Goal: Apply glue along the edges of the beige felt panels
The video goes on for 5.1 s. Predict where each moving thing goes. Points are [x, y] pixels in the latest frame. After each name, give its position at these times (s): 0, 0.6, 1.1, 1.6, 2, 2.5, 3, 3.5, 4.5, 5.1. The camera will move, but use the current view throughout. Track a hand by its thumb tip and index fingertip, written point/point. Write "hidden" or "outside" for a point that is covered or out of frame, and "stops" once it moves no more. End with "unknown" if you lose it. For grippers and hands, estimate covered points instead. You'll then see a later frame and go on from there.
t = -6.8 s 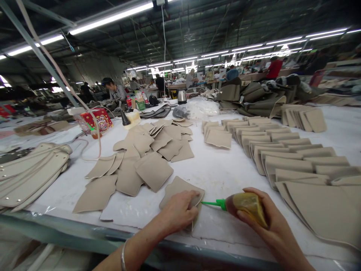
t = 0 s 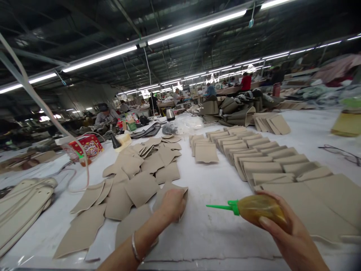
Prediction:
glue bottle with green nozzle: [258, 210] [223, 201] [218, 202] [221, 200] [223, 199] [225, 209] [226, 217] [225, 226] [227, 213] [224, 219]
beige felt panel: [170, 199] [175, 208] stops
left hand: [180, 200]/[183, 201] [185, 209]/[195, 210] [186, 210]/[194, 211] [186, 210]/[193, 212] [187, 210]/[195, 211] [186, 209]/[197, 204] [187, 208]/[196, 201] stops
right hand: [258, 211]/[260, 193] [217, 205]/[221, 186] [213, 205]/[214, 188] [216, 204]/[218, 187] [219, 202]/[223, 187] [221, 209]/[223, 194] [222, 221]/[224, 203] [223, 225]/[224, 207] [222, 215]/[226, 199] [221, 222]/[223, 205]

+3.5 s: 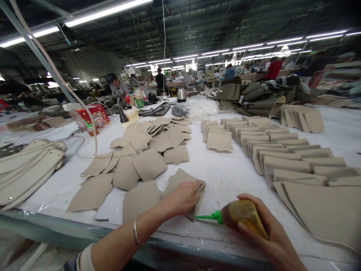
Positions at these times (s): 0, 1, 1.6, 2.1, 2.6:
glue bottle with green nozzle: [242, 217] [244, 204] [241, 210] [243, 202] [243, 199]
right hand: [241, 216]/[242, 198] [239, 206]/[245, 191] [237, 212]/[240, 195] [238, 204]/[243, 189] [239, 199]/[243, 183]

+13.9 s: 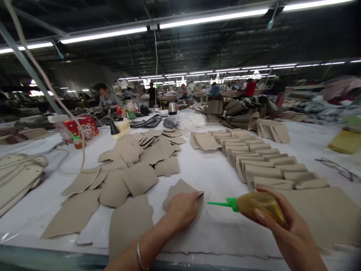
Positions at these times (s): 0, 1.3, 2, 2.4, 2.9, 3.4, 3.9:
glue bottle with green nozzle: hidden [240, 197] [241, 202] [239, 214] [239, 223] [237, 221] [242, 208]
left hand: [196, 199]/[201, 196] [198, 203]/[200, 205] [198, 203]/[203, 203] [197, 203]/[203, 198] stops

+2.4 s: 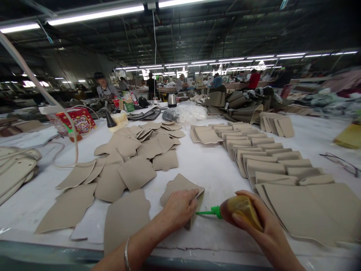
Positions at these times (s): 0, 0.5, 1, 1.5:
glue bottle with green nozzle: [239, 212] [239, 221] [237, 219] [242, 205]
right hand: [236, 210]/[239, 194] [235, 222]/[237, 204] [235, 220]/[237, 202] [237, 208]/[243, 193]

